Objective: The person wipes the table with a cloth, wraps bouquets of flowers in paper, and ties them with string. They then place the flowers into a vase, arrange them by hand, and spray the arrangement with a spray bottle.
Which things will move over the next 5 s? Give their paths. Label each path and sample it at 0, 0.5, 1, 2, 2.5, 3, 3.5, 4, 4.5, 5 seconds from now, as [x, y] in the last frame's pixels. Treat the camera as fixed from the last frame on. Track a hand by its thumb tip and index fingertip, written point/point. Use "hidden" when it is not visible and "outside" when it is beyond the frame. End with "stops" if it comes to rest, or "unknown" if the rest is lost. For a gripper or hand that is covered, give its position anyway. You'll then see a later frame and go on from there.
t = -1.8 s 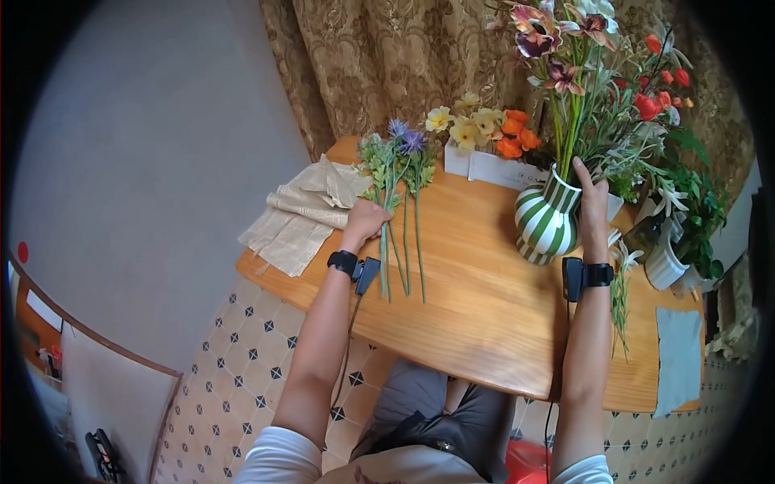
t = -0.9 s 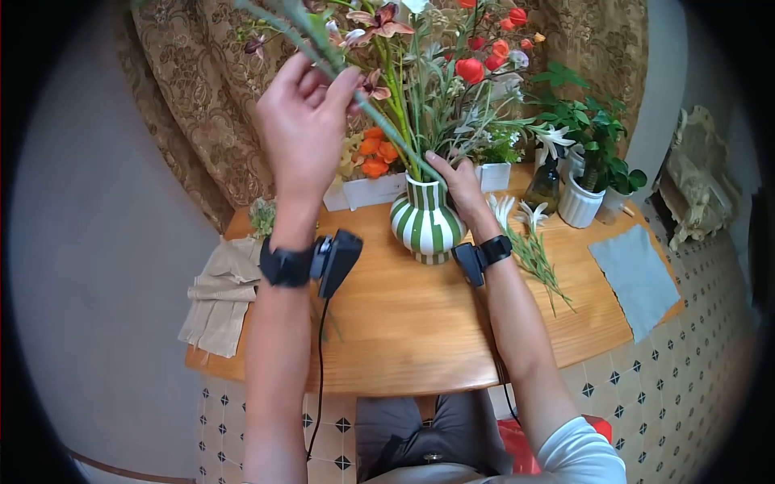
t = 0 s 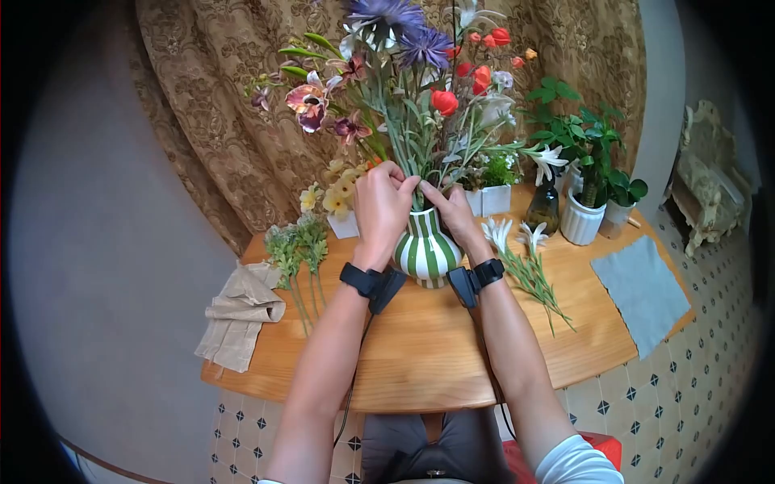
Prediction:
green and white striped vase: [426, 250] [419, 251] [406, 255] [409, 250] [420, 247] stops
white daisy stem: [315, 261] [315, 261] [315, 261] [292, 261] [335, 193] [481, 67] [396, 81] [422, 78] [409, 128] [385, 109]
left hand: [415, 183]/[401, 188] [406, 185]/[387, 192] [386, 194]/[381, 188] [299, 264]/[301, 267] [351, 245]/[339, 245] [397, 166]/[387, 159] [399, 157]/[405, 166] [397, 155]/[404, 168] [392, 158]/[405, 184] [393, 164]/[408, 177]
right hand: [424, 183]/[417, 186] [414, 195]/[414, 194] [407, 191]/[415, 180] [412, 191]/[416, 188] [426, 216]/[424, 210] [458, 75]/[453, 85] [404, 124]/[406, 115] [406, 124]/[421, 125] [403, 180]/[420, 185] [390, 167]/[403, 164]

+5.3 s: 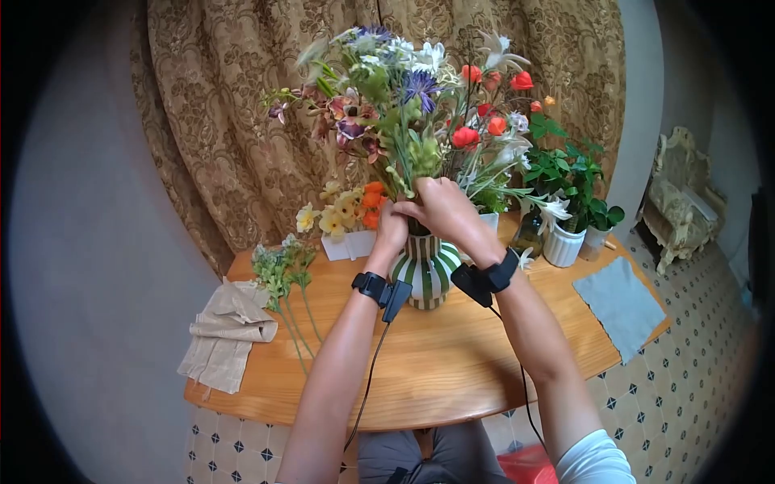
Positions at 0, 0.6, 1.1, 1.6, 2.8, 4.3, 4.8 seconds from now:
white daisy stem: [408, 151] [415, 142] [414, 144] [372, 158] stops
white daisy stem: [303, 288] [303, 288] [303, 288] [303, 288] [493, 266] [408, 179] [418, 179]
left hand: [403, 204]/[415, 211] [403, 192]/[409, 201] [404, 194]/[410, 197] [371, 235]/[362, 231] [436, 352]/[412, 318] [409, 216]/[407, 221] [397, 209]/[399, 208]
right hand: [405, 204]/[421, 198] [418, 180]/[433, 181] [411, 179]/[430, 179] [437, 211]/[443, 187] [433, 338]/[430, 325] [418, 228]/[418, 219] [425, 215]/[430, 207]

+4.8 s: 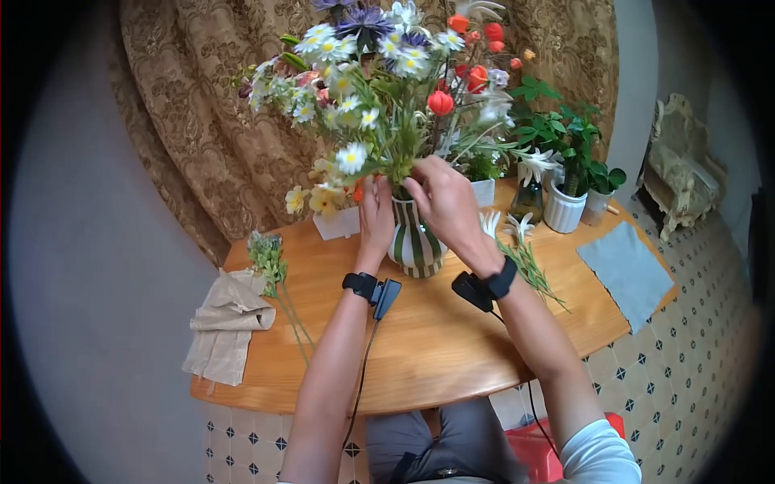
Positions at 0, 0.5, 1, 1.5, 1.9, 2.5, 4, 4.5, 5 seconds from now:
white daisy stem: [402, 145] [401, 128] [435, 149] [435, 149] [435, 149] [435, 149] hidden hidden hidden
white daisy stem: [274, 288] [274, 288] [272, 286] [290, 283] [299, 287] [202, 295] [404, 127] [407, 132] [419, 123]
blue daisy stem: [281, 283] [281, 283] [279, 281] [298, 269] [305, 283] [284, 291] [291, 280] stops
left hand: [383, 178]/[387, 178] [388, 172]/[388, 173] [295, 289]/[284, 291] [313, 291]/[312, 301] [304, 313]/[294, 316] [238, 324]/[236, 325] [395, 151]/[387, 145] [393, 147]/[384, 153] [392, 160]/[404, 168]
right hand: [412, 181]/[417, 173] [407, 161]/[419, 164] [436, 245]/[435, 238] [401, 304]/[403, 300] [327, 328]/[338, 325] [304, 306]/[314, 301] [412, 174]/[421, 175] [414, 174]/[422, 178] [413, 170]/[428, 176]

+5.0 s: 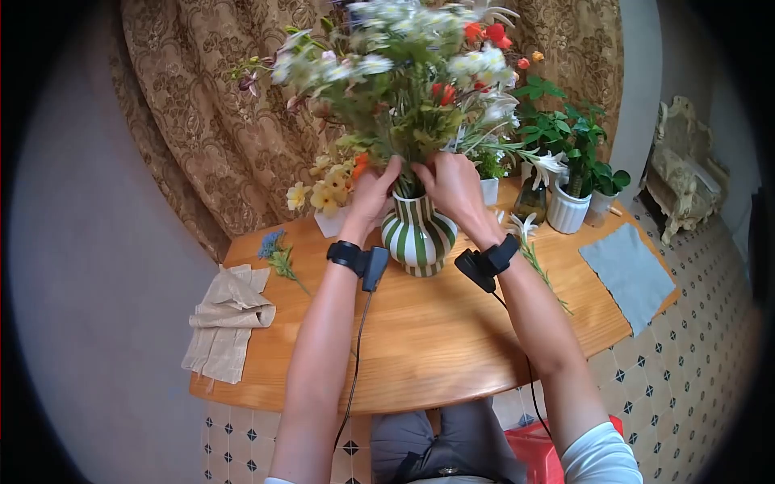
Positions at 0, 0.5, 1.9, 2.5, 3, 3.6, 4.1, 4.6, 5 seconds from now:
white daisy stem: [424, 121] [415, 134] [408, 137] hidden hidden hidden hidden hidden hidden
blue daisy stem: [297, 280] [297, 280] [570, 118] [395, 108] [403, 136] [470, 118] stops
white lily stem: [530, 254] [530, 254] [530, 254] [530, 254] [530, 254] [530, 254] [530, 254] [530, 262] [574, 255]
left hand: [396, 158]/[408, 166] [400, 167]/[400, 187] [387, 215]/[356, 195] [396, 150]/[389, 143] [386, 155]/[389, 156] [402, 177]/[399, 172] [429, 211]/[402, 185] [397, 265]/[382, 244] [474, 352]/[477, 340]
right hand: [417, 168]/[432, 174] [419, 186]/[435, 185] [525, 165]/[514, 168] [406, 146]/[411, 149] [413, 187]/[423, 188] [399, 181]/[420, 153] [411, 186]/[415, 180] [532, 287]/[547, 276] [580, 278]/[582, 284]

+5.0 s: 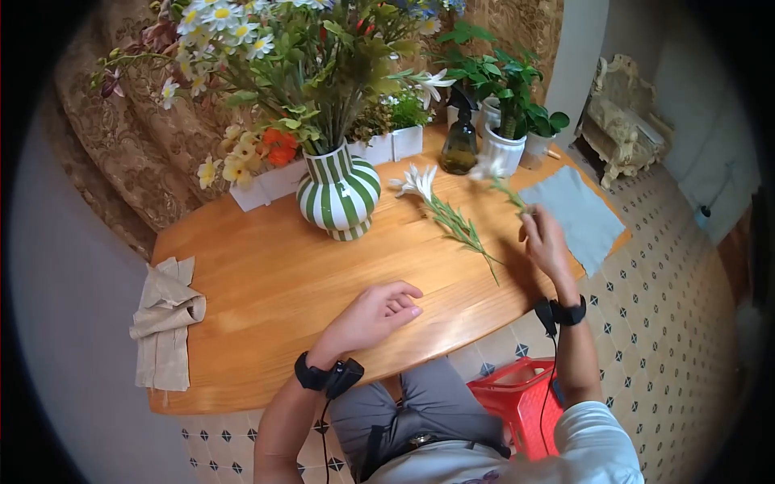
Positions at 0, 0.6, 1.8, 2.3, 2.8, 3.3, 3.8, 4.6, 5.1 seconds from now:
green and white striped vase: [338, 194] [338, 194] [318, 208] stops
white lily stem: [513, 197] [276, 278] [199, 205] [198, 136] [195, 107] [221, 122] [243, 141] [234, 137] [234, 137]
white lily stem: [455, 221] [455, 221] [455, 221] [455, 221] [455, 221] [455, 221] [460, 208] [467, 189] [413, 250]
left hand: [416, 313]/[418, 299] [301, 282]/[308, 274] [216, 199]/[227, 192] [229, 141]/[230, 149] [225, 124]/[223, 124] [264, 123]/[264, 138] [282, 159]/[278, 165] [348, 280]/[352, 276] [418, 248]/[425, 246]
right hand: [523, 221]/[526, 227] [356, 208]/[375, 164] [296, 152]/[307, 146] [306, 150]/[325, 150] [287, 150]/[312, 152] [287, 149]/[310, 147] [323, 174]/[337, 149] [489, 196]/[491, 200] [440, 275]/[445, 267]

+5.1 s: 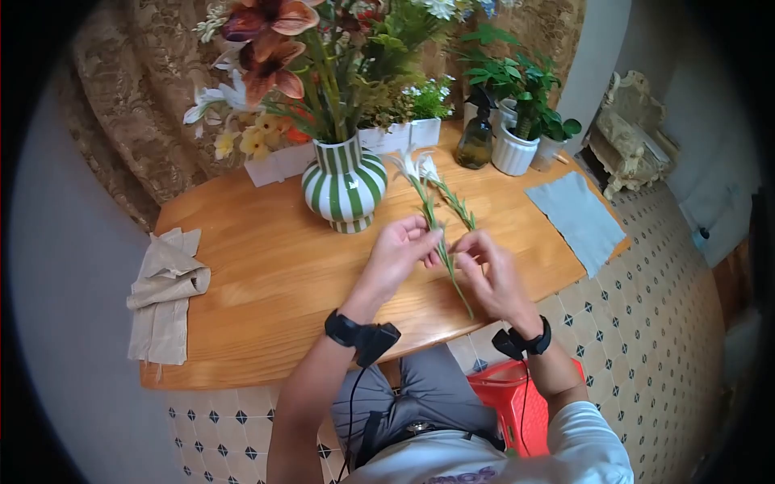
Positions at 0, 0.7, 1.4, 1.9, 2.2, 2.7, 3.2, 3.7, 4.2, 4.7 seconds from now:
white lily stem: [435, 230] [185, 97] [285, 131] [307, 125] [307, 125] hidden hidden hidden hidden hidden
white lily stem: [454, 203] [456, 203] [471, 190] [393, 270] [389, 246] [364, 108] [243, 105] [260, 130] [260, 131] [273, 120]
left hand: [439, 229]/[443, 229] [241, 94]/[235, 97] [317, 152]/[303, 152] [405, 292]/[411, 281] [401, 270]/[394, 267] [307, 117]/[281, 113] [297, 119]/[297, 118] [292, 123]/[292, 118] [285, 134]/[282, 135] [308, 123]/[297, 133]
right hand: [458, 257]/[463, 250] [484, 237]/[489, 230] [494, 230]/[498, 232] [460, 312]/[463, 303] [409, 278]/[415, 265] [344, 141]/[350, 126] [273, 109]/[284, 96] [296, 133]/[310, 131] [353, 128]/[370, 120] [327, 124]/[341, 113]

